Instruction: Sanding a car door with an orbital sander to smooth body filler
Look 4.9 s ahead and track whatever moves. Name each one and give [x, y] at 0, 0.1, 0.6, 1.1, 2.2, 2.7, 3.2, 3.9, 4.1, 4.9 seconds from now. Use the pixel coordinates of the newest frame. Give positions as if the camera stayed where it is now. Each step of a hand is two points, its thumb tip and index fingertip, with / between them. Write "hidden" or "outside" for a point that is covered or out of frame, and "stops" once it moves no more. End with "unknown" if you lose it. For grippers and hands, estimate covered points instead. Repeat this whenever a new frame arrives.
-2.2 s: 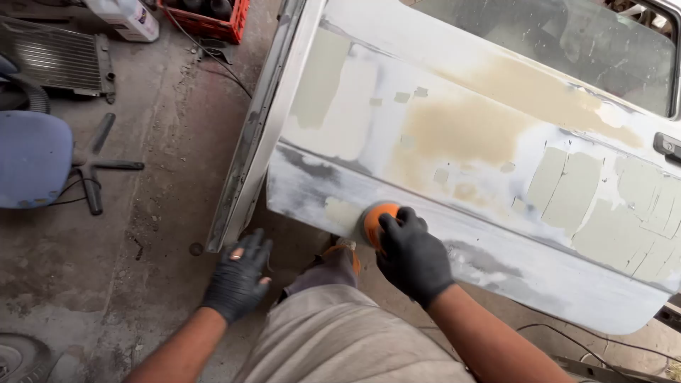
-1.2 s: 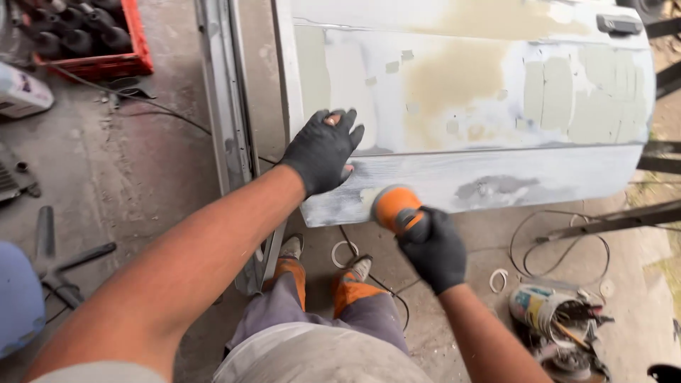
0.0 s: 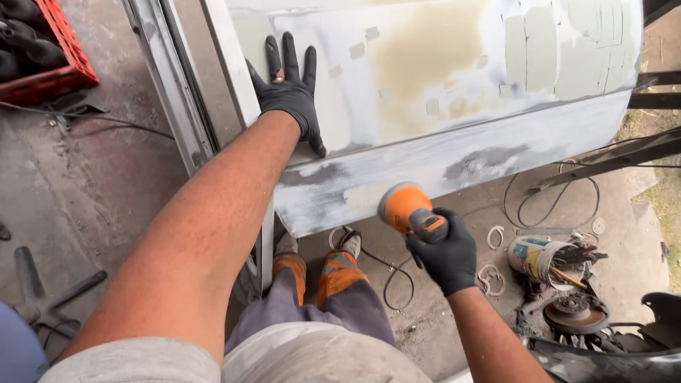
orange orbital sander: [417, 216] [418, 212] [423, 191] [423, 198] [415, 196] [425, 196] [417, 195] [414, 203] [422, 214] [424, 364]
left hand: [324, 155]/[309, 50] [326, 162]/[312, 54] [341, 222]/[356, 202] [349, 215]/[348, 199] [353, 196]/[355, 201] [351, 206]/[341, 205] [358, 203]/[353, 197] [335, 237]/[329, 231] [353, 259]/[345, 247] [337, 277]/[339, 272]
right hand: [411, 238]/[433, 216] [415, 229]/[434, 208] [412, 210]/[440, 184] [413, 220]/[439, 193] [405, 215]/[431, 190] [415, 214]/[440, 190] [410, 214]/[433, 189] [401, 223]/[424, 195] [414, 230]/[433, 208] [419, 352]/[410, 314]

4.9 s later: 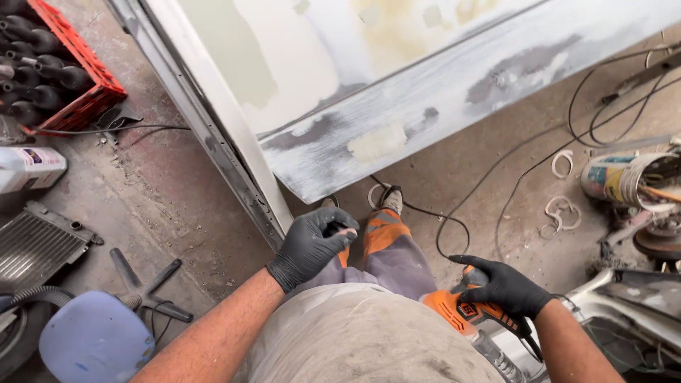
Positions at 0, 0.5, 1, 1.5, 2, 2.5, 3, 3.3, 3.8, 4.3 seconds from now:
orange orbital sander: [470, 310] [525, 288] [563, 254] [536, 271] [506, 296] [464, 313] [465, 314] stops
left hand: [352, 233]/[353, 228] [348, 220]/[349, 216] [336, 227]/[338, 219] [338, 219]/[339, 212] [339, 217]/[340, 212] [351, 209]/[349, 190] [361, 153]/[358, 155] [361, 161]/[355, 150] [363, 167]/[355, 152] [358, 159]/[352, 149]
right hand: [463, 298]/[451, 261] [529, 266]/[529, 251] [590, 242]/[602, 225] [553, 256]/[570, 235] [511, 281]/[511, 253] [446, 314]/[442, 290] [453, 309]/[450, 288] [456, 306]/[453, 285] [455, 309]/[452, 289] [458, 311]/[454, 292]

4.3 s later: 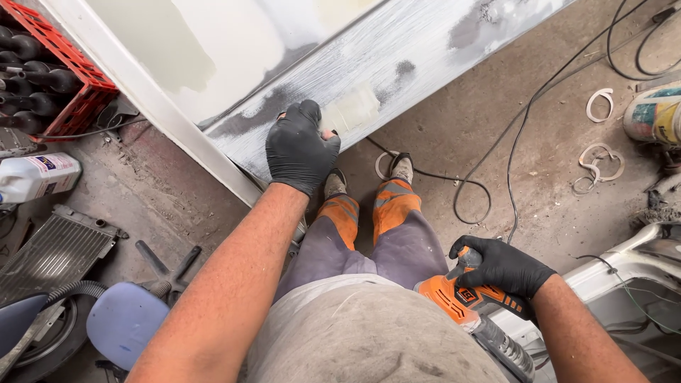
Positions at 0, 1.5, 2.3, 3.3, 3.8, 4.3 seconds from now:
orange orbital sander: [468, 297] [466, 294] [460, 291] [465, 286] [460, 283] [458, 283]
left hand: [326, 135]/[316, 125] [329, 134]/[315, 126] [357, 124]/[338, 112] [314, 161]/[303, 159] [327, 180]/[327, 192] [316, 188]/[321, 200]
right hand: [454, 293]/[452, 271] [448, 297]/[446, 275] [443, 290]/[444, 268] [446, 285]/[448, 264] [443, 283]/[443, 261] [442, 282]/[440, 260]

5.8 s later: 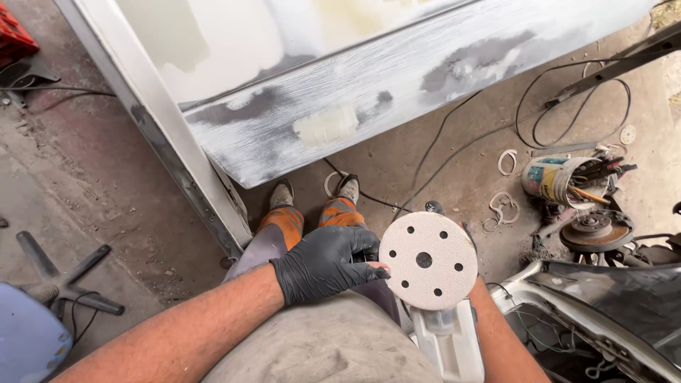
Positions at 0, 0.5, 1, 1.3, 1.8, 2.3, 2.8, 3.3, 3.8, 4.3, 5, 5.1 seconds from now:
orange orbital sander: [434, 271] [394, 153] [370, 125] [371, 116] [363, 150] [359, 141] [347, 127] [346, 123] [353, 118] [344, 114] [348, 156] [357, 131]
left hand: [385, 260]/[371, 263] [280, 145]/[273, 146] [289, 106]/[270, 39] [289, 99]/[272, 45] [288, 95]/[278, 44] [278, 181]/[273, 190] [256, 159]/[255, 166] [263, 165]/[263, 161] [264, 170]/[263, 167] [265, 170]/[263, 166] [267, 174]/[262, 167] [269, 176]/[264, 168]
right hand: [485, 236]/[487, 214] [397, 156]/[427, 130] [365, 142]/[378, 118] [363, 140]/[406, 95] [362, 176]/[373, 147] [358, 165]/[369, 135] [342, 156]/[361, 114] [340, 152]/[365, 113] [337, 139]/[373, 107] [330, 140]/[366, 103] [356, 181]/[362, 151] [354, 139]/[375, 122]

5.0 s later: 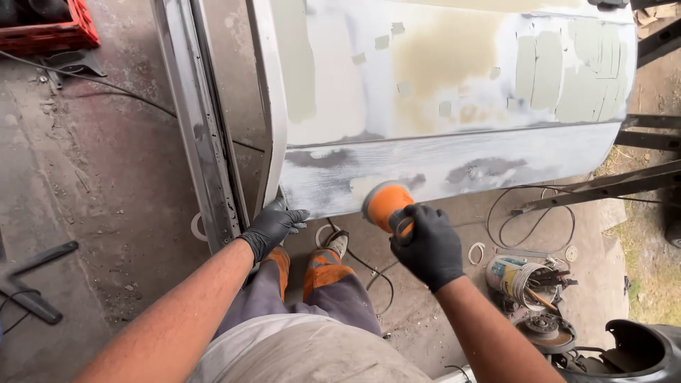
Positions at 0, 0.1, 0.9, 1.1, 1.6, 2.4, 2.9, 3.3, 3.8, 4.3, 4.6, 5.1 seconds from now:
orange orbital sander: [396, 215] [406, 198] [410, 189] [379, 214] [383, 207] [381, 190] [372, 207] [366, 211] [376, 194] [372, 192] [366, 186] [360, 195]
right hand: [396, 236]/[409, 214] [404, 204]/[420, 195] [405, 204]/[429, 177] [387, 227]/[386, 222] [380, 224]/[399, 195] [380, 201]/[397, 175] [374, 215]/[387, 188] [361, 232]/[364, 218] [373, 205]/[391, 195] [376, 211]/[378, 197] [373, 201]/[377, 176] [363, 214]/[361, 193]

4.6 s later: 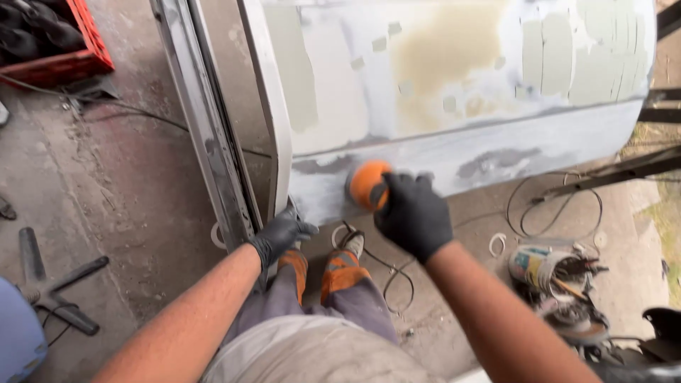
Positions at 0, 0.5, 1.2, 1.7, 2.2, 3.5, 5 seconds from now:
orange orbital sander: [376, 190] [371, 200] [381, 216] [372, 206] [368, 190] [399, 211] [386, 195]
left hand: [318, 231]/[311, 206] [317, 229]/[311, 207] [316, 231]/[309, 209] [316, 233]/[310, 206] [316, 233]/[299, 205] [330, 246]/[324, 194] [328, 237]/[306, 229]
right hand: [383, 205]/[386, 180] [375, 218]/[372, 198] [383, 242]/[394, 207] [372, 221]/[371, 204] [374, 214]/[370, 189] [402, 227]/[402, 205] [389, 212]/[391, 193]

